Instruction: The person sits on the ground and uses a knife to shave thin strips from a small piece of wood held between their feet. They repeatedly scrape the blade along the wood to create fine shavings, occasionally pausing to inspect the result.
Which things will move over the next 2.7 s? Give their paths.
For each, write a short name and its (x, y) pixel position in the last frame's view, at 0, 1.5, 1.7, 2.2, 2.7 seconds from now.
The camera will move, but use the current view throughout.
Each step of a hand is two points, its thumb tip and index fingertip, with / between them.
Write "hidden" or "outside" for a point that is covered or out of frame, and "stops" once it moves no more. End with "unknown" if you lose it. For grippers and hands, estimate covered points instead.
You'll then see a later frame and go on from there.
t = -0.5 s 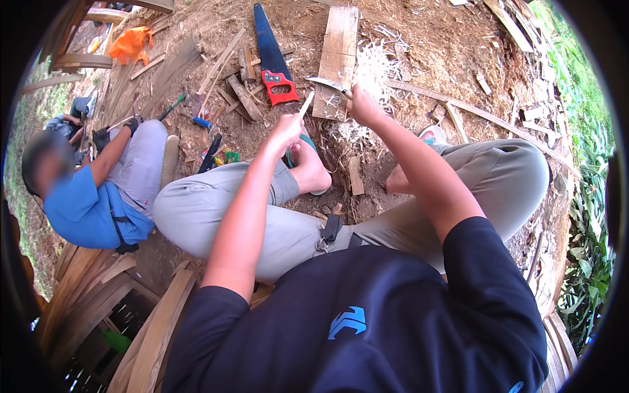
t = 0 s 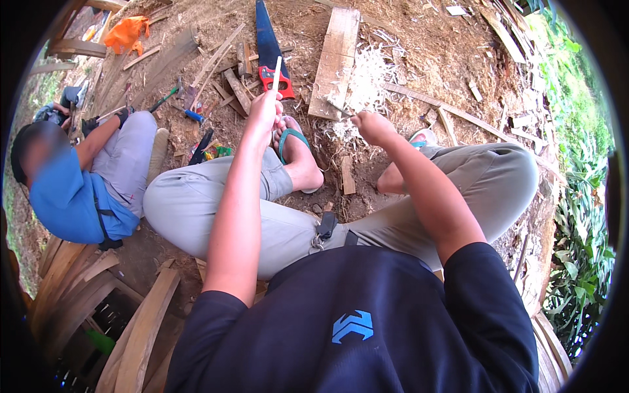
small pale wooden stick: (277, 76) (302, 87) (311, 92) (321, 112) (321, 114)
carving knife: (341, 109) (359, 73) (348, 83) (349, 92) (337, 125)
left hand: (275, 91)/(281, 97) (299, 97)/(305, 104) (305, 105)/(311, 111) (313, 123)/(316, 131) (315, 126)/(317, 132)
right hand: (355, 114)/(364, 120) (370, 85)/(375, 91) (361, 92)/(370, 97) (363, 101)/(379, 114) (347, 132)/(359, 140)

